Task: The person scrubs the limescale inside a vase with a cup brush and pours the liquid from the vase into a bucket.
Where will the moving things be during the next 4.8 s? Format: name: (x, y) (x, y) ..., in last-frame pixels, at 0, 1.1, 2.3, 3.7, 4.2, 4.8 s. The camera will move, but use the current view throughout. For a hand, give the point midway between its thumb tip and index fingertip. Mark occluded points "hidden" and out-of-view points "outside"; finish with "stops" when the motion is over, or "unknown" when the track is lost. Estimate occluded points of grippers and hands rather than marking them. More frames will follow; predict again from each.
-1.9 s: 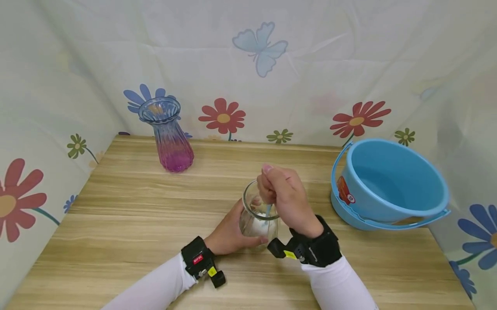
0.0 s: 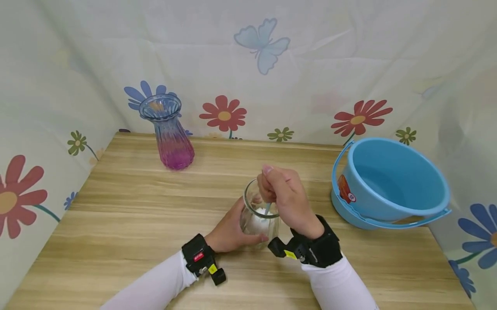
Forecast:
cup brush with white sponge head and blue handle: (269, 205) (273, 195) (299, 176) (334, 157) (317, 172) (309, 176)
right hand: (273, 181) (289, 167) (344, 140) (377, 146) (339, 167) (317, 179)

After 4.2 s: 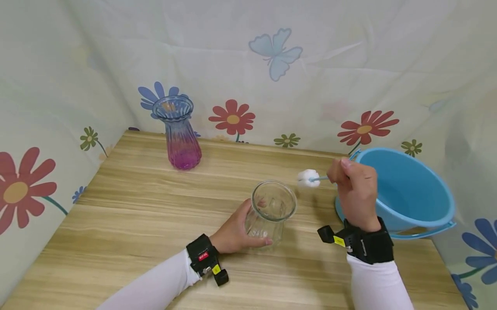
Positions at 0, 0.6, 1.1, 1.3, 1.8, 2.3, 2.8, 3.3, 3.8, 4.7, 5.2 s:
cup brush with white sponge head and blue handle: (326, 178) (317, 182) (313, 182) (313, 183) (314, 189) (315, 192) (316, 195) (314, 197) (314, 199) (313, 204) (314, 208)
right hand: (348, 174) (325, 185) (318, 189) (317, 191) (314, 197) (312, 200) (318, 209) (314, 215) (314, 222) (310, 233) (306, 226)

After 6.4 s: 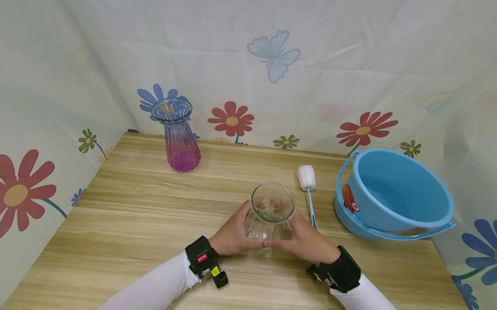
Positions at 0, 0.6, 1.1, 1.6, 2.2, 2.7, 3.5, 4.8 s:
clear glass vase: (268, 219) (269, 217) (271, 214) (290, 202) (313, 188) (320, 182) (332, 172) (357, 161)
left hand: (270, 218) (270, 218) (273, 216) (288, 208) (300, 200) (298, 194) (306, 179) (327, 153)
right hand: (272, 215) (269, 216) (271, 216) (293, 205) (316, 190) (322, 181) (332, 169) (356, 161)

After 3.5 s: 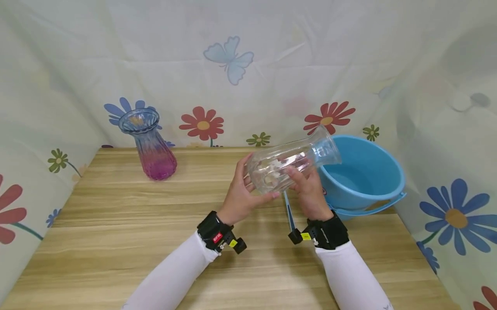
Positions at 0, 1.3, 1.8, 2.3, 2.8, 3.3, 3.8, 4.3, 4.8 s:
clear glass vase: (291, 162) (312, 149) (317, 147) (319, 144) (321, 143) (315, 149) (300, 158) (269, 169) (257, 178)
left hand: (269, 171) (284, 145) (295, 139) (307, 136) (308, 135) (292, 142) (274, 159) (253, 177) (245, 189)
right hand: (292, 159) (311, 149) (315, 148) (322, 148) (323, 148) (317, 149) (299, 154) (270, 168) (254, 176)

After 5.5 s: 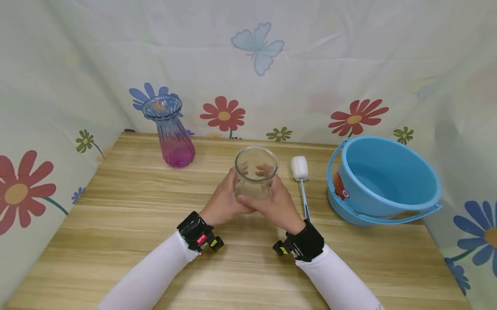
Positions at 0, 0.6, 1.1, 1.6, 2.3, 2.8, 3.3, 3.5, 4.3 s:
clear glass vase: (254, 179) (246, 179) (224, 173) (203, 173) (165, 172) (145, 171) (137, 166) (134, 167) (126, 163)
left hand: (257, 185) (250, 184) (232, 177) (212, 175) (176, 171) (157, 170) (147, 168) (145, 167) (137, 164)
right hand: (254, 179) (247, 177) (238, 184) (225, 193) (194, 193) (175, 192) (163, 187) (161, 186) (152, 183)

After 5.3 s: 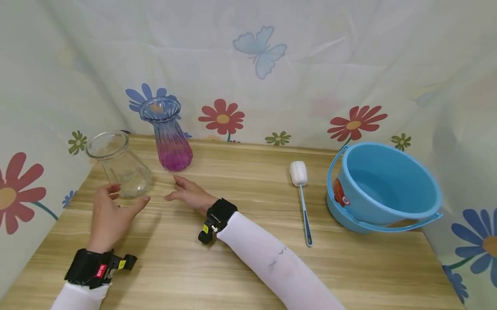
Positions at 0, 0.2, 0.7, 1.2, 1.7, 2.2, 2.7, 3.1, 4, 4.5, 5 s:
blue and purple glass vase: (169, 136) (169, 136) (169, 136) (169, 136) (168, 135) (168, 136) (173, 137) (180, 138) (213, 154) (229, 166) (245, 177)
left hand: (140, 189) (155, 185) (169, 164) (168, 151) (176, 141) (181, 140) (184, 141) (190, 143) (221, 160) (238, 171) (253, 183)
right hand: (176, 184) (184, 179) (194, 170) (195, 167) (195, 167) (194, 169) (196, 168) (199, 170) (220, 174) (237, 185) (252, 198)

